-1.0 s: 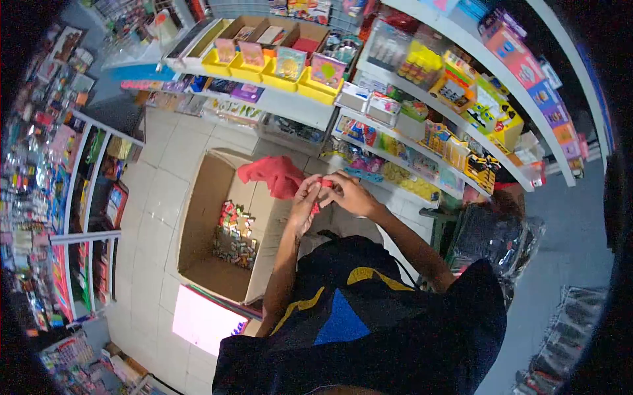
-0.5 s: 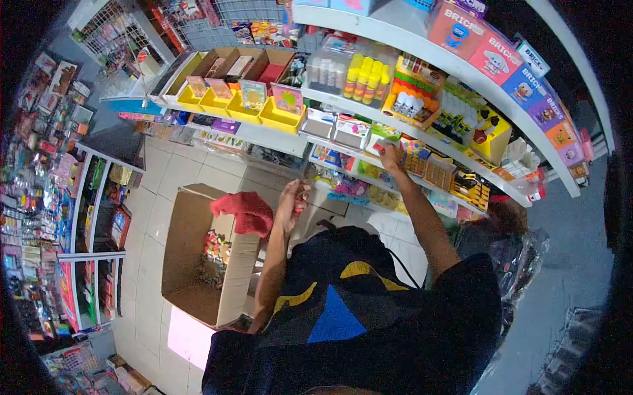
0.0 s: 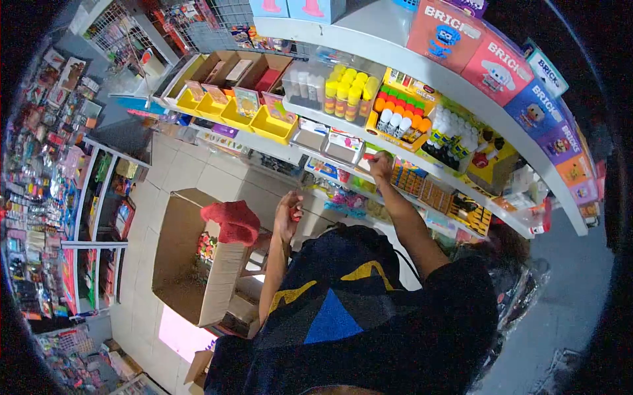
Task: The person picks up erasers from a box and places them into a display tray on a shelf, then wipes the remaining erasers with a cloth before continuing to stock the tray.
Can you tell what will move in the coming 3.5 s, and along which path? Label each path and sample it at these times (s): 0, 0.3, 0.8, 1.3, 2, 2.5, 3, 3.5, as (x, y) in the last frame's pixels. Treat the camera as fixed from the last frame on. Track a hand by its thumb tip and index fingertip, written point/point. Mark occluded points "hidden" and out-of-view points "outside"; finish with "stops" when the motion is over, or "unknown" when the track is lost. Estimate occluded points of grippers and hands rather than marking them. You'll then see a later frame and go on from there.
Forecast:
small red eraser: (296, 214) (293, 213) (296, 211) (320, 186) (340, 179) (369, 160) (368, 153) hidden
left hand: (291, 194)/(296, 195) (288, 193)/(293, 194) (285, 194)/(293, 194) (305, 168)/(313, 164) (335, 180)/(335, 174) (314, 202)/(316, 202) (267, 251)/(268, 251) (263, 251)/(264, 251)
right hand: (369, 159)/(375, 156) (366, 153)/(371, 154) (367, 153)/(371, 153) (322, 196)/(326, 179) (345, 183)/(345, 182) (367, 164)/(372, 161) (367, 159)/(374, 159) (365, 158)/(371, 158)

